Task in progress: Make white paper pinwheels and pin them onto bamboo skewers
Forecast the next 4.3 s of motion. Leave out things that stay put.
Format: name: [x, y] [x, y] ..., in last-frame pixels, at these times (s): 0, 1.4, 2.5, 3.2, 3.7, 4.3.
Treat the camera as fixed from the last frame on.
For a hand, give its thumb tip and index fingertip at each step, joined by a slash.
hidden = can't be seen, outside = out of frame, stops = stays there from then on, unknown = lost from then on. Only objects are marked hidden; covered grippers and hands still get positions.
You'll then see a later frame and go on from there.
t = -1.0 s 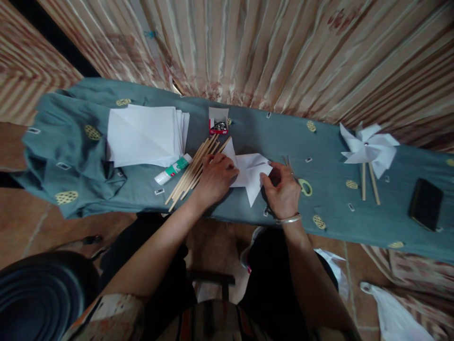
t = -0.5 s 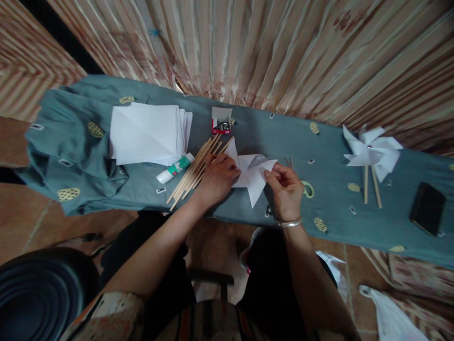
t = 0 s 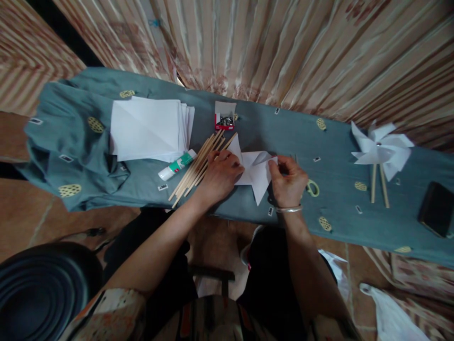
right hand: [271, 162]/[270, 159] [258, 176]/[257, 162] [273, 171]/[272, 169] [254, 176]/[250, 171] stops

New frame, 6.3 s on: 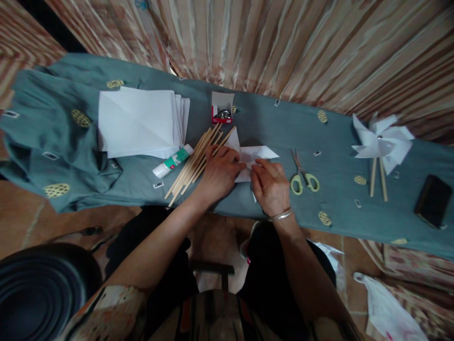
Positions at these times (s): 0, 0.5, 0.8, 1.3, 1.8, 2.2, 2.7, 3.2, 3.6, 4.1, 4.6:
left hand: [242, 168]/[245, 169] [243, 169]/[246, 170] [244, 168]/[246, 168] [239, 168]/[249, 167] [231, 159]/[244, 150] [235, 163]/[242, 149] [236, 164]/[246, 157] [239, 165]/[247, 161] [238, 166]/[248, 155] [237, 162]/[242, 156] [226, 157]/[235, 153]
right hand: [254, 172]/[248, 167] [264, 171]/[255, 162] [253, 175]/[245, 165] stops

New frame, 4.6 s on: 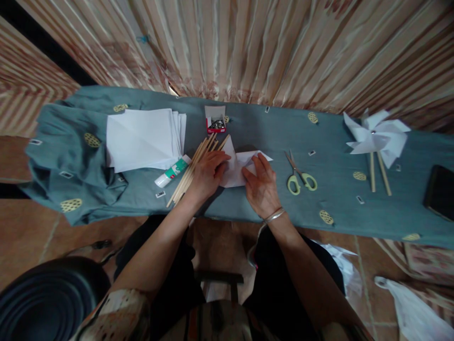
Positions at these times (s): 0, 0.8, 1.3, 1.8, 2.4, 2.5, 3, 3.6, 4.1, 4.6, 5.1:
left hand: [222, 164]/[230, 160] [234, 163]/[241, 160] [235, 163]/[241, 159] [236, 164]/[241, 160] [235, 161]/[240, 156] [233, 160]/[238, 152] [211, 172]/[218, 172] [228, 193]/[226, 179] [237, 182]/[236, 170] [235, 173]/[237, 169] [234, 176]/[237, 169]
right hand: [248, 178]/[241, 172] [249, 180]/[238, 169] [249, 180]/[239, 168] [250, 180]/[240, 164] [247, 179]/[238, 169] [247, 179]/[237, 170] [240, 189]/[238, 172] [244, 177]/[237, 171] [246, 177]/[238, 170] [245, 177]/[236, 169] [242, 183]/[234, 167]

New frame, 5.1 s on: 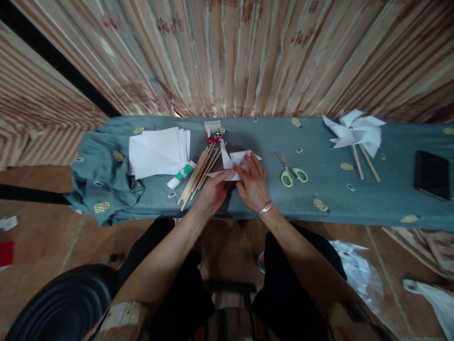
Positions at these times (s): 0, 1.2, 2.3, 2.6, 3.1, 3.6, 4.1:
white paper pinwheel: [233, 167] [222, 159] [219, 165] [221, 168] [228, 171] [237, 183] [238, 188]
left hand: [231, 171]/[233, 166] [228, 166]/[220, 155] [221, 168]/[216, 161] [222, 169]/[216, 163] [228, 175]/[223, 161] [234, 185]/[233, 164] [239, 192]/[236, 169]
right hand: [240, 181]/[232, 167] [228, 186]/[221, 162] [223, 187]/[219, 167] [224, 187]/[220, 170] [235, 178]/[253, 149] [237, 187]/[250, 153] [236, 191]/[240, 165]

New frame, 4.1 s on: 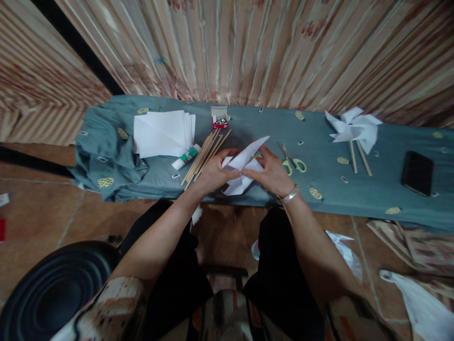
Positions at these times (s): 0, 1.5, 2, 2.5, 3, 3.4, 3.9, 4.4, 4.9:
white paper pinwheel: [241, 170] [226, 157] [170, 129] [161, 122] [162, 121] [162, 121] [167, 122] [174, 122] [181, 125]
left hand: [242, 174]/[240, 153] [224, 160]/[219, 147] [172, 130]/[165, 124] [163, 125]/[156, 120] [164, 124]/[156, 119] [164, 125]/[156, 119] [168, 126]/[160, 119] [178, 126]/[166, 118] [183, 128]/[173, 121]
right hand: [239, 172]/[244, 149] [257, 140]/[259, 143] [229, 131]/[226, 130] [220, 124]/[219, 123] [220, 123]/[219, 124] [220, 124]/[219, 125] [218, 125]/[219, 127] [220, 118]/[221, 124] [243, 146]/[242, 150]

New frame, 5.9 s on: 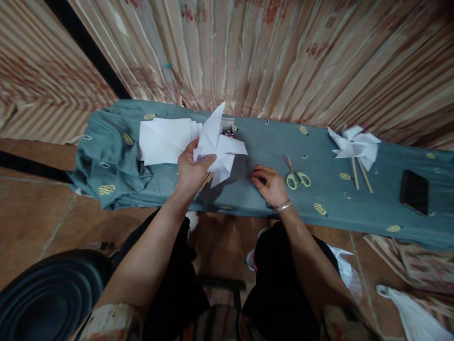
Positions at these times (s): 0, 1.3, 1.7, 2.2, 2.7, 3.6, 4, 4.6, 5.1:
white paper pinwheel: [216, 152] [225, 153] [228, 155] [228, 155] [228, 155] [232, 155] [237, 157] [249, 168] [250, 170]
small metal thumbtack: hidden hidden hidden hidden [253, 176] [250, 176] [267, 170] [251, 172] [251, 171]
left hand: [216, 156]/[206, 142] [225, 159]/[215, 143] [227, 160]/[219, 145] [226, 160]/[219, 144] [227, 160]/[218, 145] [232, 160]/[223, 146] [236, 162]/[227, 147] [245, 169]/[243, 150] [247, 171]/[245, 154]
right hand: [253, 179]/[249, 179] [247, 176]/[246, 176] [249, 177]/[247, 177] [252, 178]/[249, 176] [259, 176]/[254, 174] [255, 177]/[248, 177] [268, 173]/[268, 172] [255, 176]/[252, 178] [255, 176]/[254, 177]

